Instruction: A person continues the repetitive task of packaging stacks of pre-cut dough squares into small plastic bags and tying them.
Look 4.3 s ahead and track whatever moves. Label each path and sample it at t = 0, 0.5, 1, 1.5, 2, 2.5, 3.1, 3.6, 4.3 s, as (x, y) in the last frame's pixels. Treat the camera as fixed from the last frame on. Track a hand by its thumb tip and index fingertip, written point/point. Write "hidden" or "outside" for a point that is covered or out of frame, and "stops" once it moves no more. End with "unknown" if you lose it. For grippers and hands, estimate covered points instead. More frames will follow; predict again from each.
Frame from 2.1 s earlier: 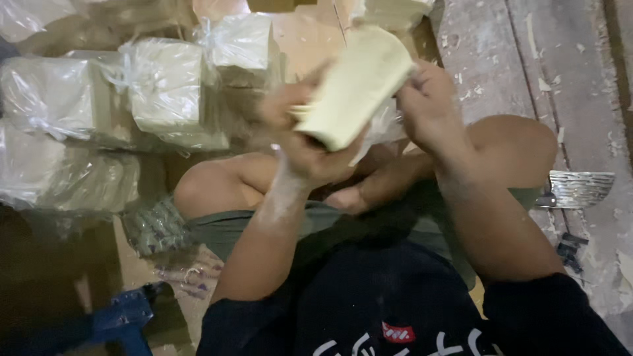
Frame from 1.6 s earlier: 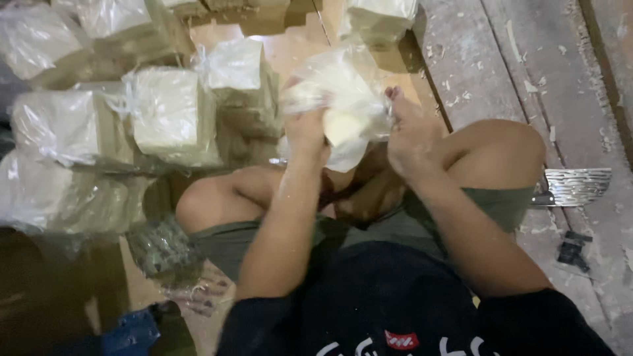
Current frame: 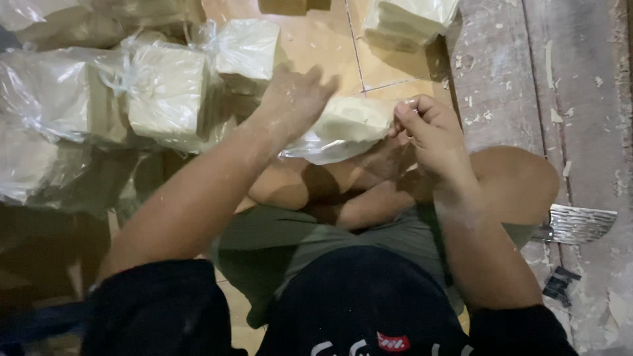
stack of dough squares: (354, 119) (366, 105) (361, 91) (362, 79) (353, 76) (364, 86) (372, 75) (365, 81) (365, 74)
small clear plastic bag: (356, 119) (367, 96) (364, 86) (364, 74) (353, 71) (366, 82) (371, 68) (366, 76) (366, 70)
left hand: (312, 114)/(334, 95) (368, 93)/(373, 88) (361, 85)/(363, 95) (346, 85)/(355, 75) (362, 106)/(357, 67) (334, 74)/(332, 81) (372, 64)/(367, 65) (371, 64)/(371, 72) (357, 99)/(351, 73)
right hand: (398, 111)/(398, 130) (367, 95)/(367, 51) (368, 91)/(371, 79) (408, 60)/(405, 55) (365, 64)/(361, 67) (410, 76)/(412, 78) (373, 70)/(362, 43) (375, 69)/(372, 63) (367, 98)/(376, 82)

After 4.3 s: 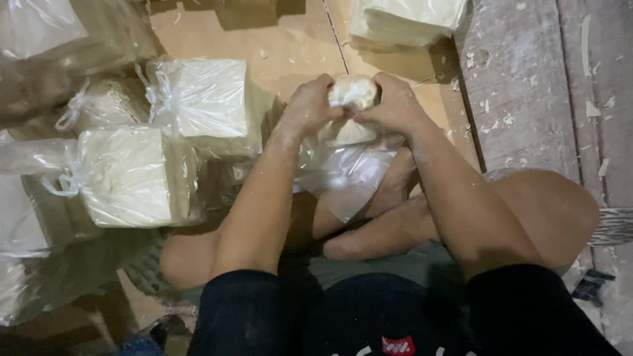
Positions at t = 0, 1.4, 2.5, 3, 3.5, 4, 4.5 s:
stack of dough squares: (353, 107) hidden outside stops
small clear plastic bag: (353, 101) hidden outside stops
small clear plastic bag: hidden (348, 165) (351, 281) (334, 312) (348, 334) (351, 274) (330, 279)
left hand: (348, 125)/(337, 92) (385, 143)/(369, 109) (319, 339)/(297, 269) (340, 328)/(336, 311) (315, 312)/(304, 329) (375, 337)/(353, 296) (286, 312)/(292, 302)
right hand: (360, 125)/(368, 102) (499, 1)/(491, 18) (398, 243)/(394, 253) (342, 315)/(345, 300) (425, 332)/(375, 304) (358, 261)/(363, 251) (389, 260)/(399, 272)

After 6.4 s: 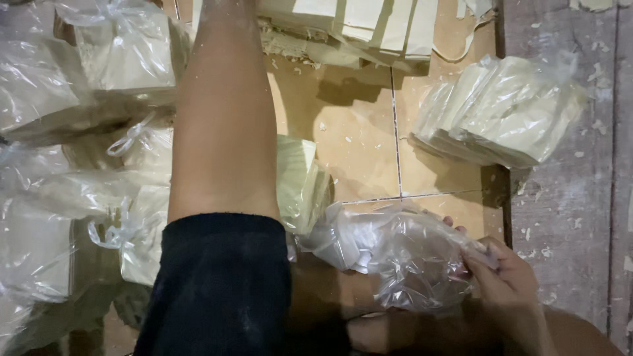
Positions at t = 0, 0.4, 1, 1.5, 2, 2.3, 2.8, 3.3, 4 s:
small clear plastic bag: (420, 257) (426, 263) (454, 311) outside (390, 262) (409, 246) (411, 253) (391, 277) (395, 252)
stack of dough squares: hidden outside (344, 314) outside (393, 232) (426, 247) (414, 251) (391, 278) (395, 260)
right hand: (468, 257)/(462, 274) (465, 256)/(470, 270) (490, 283)/(508, 304) (497, 337)/outside outside (406, 316)/(392, 326) (426, 293)/(420, 294) (413, 311)/(422, 316) (415, 233)/(413, 227)

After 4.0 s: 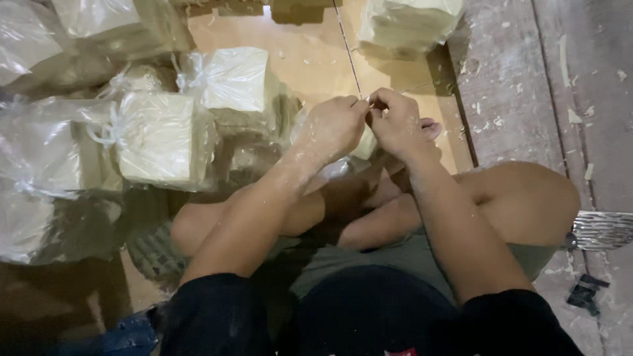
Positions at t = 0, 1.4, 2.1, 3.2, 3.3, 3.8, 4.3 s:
small clear plastic bag: (358, 133) (355, 112) (367, 119) (365, 121) (366, 120) (370, 118) (393, 66)
stack of dough squares: (360, 140) (355, 117) (366, 123) (365, 125) (365, 124) (370, 122) (393, 66)
left hand: (360, 125)/(365, 115) (362, 136)/(358, 85) (335, 96)/(333, 104) (370, 89)/(364, 95) (373, 88)/(355, 97) (362, 103)/(341, 95) (392, 71)/(369, 70)
right hand: (374, 115)/(370, 110) (373, 86)/(370, 88) (408, 98)/(413, 97) (374, 94)/(371, 85) (377, 92)/(373, 92) (389, 113)/(403, 107) (419, 68)/(422, 68)

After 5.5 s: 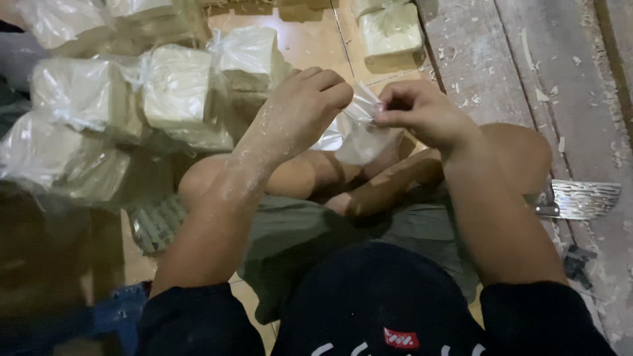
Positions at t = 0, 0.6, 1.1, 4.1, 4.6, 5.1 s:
small clear plastic bag: (364, 127) (410, 126) (330, 91) (346, 74) (388, 88) (404, 103)
stack of dough squares: hidden hidden hidden hidden (361, 29) (379, 94)
left hand: (333, 107)/(333, 113) (369, 134)/(371, 132) (324, 94)/(314, 74) unknown
right hand: (377, 119)/(381, 119) (409, 129)/(424, 128) (319, 86)/(329, 74) (367, 64)/(375, 66) (403, 39)/(402, 67) (415, 52)/(407, 69)

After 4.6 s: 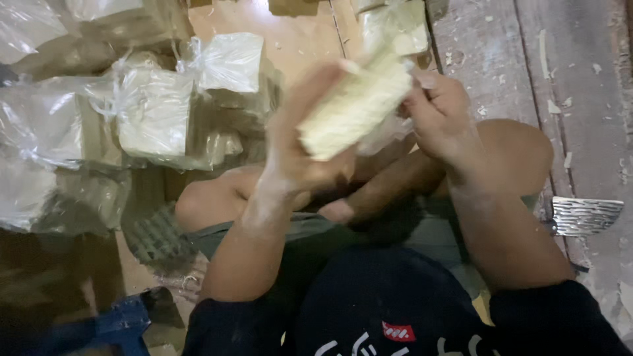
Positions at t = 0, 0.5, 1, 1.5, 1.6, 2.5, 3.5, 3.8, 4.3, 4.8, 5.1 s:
small clear plastic bag: (386, 133) (403, 148) (347, 91) (328, 93) (331, 94) (337, 120) (355, 103) (348, 98) (349, 93) (344, 100) (351, 107)
stack of dough squares: (354, 104) (377, 134) (353, 88) (345, 73) (351, 87) (337, 120) (353, 110) (348, 103) (350, 99) (344, 106) (351, 112)
left hand: (367, 146)/(339, 82) (361, 167)/(396, 138) (345, 99)/(339, 91) (340, 76)/(317, 56) (337, 85)/(329, 65) (300, 109)/(317, 94) (353, 91)/(350, 103) (358, 74)/(358, 85) (353, 130)/(342, 72) (351, 106)/(341, 86) (326, 97)/(323, 97)
right hand: (405, 83)/(402, 110) (417, 94)/(407, 113) (362, 132)/(369, 142) (352, 153)/(349, 177) (352, 139)/(349, 161) (370, 118)/(372, 125) (361, 102)/(362, 88) (361, 86)/(352, 79) (366, 72)/(364, 64) (355, 76)/(355, 87) (391, 83)/(391, 80)

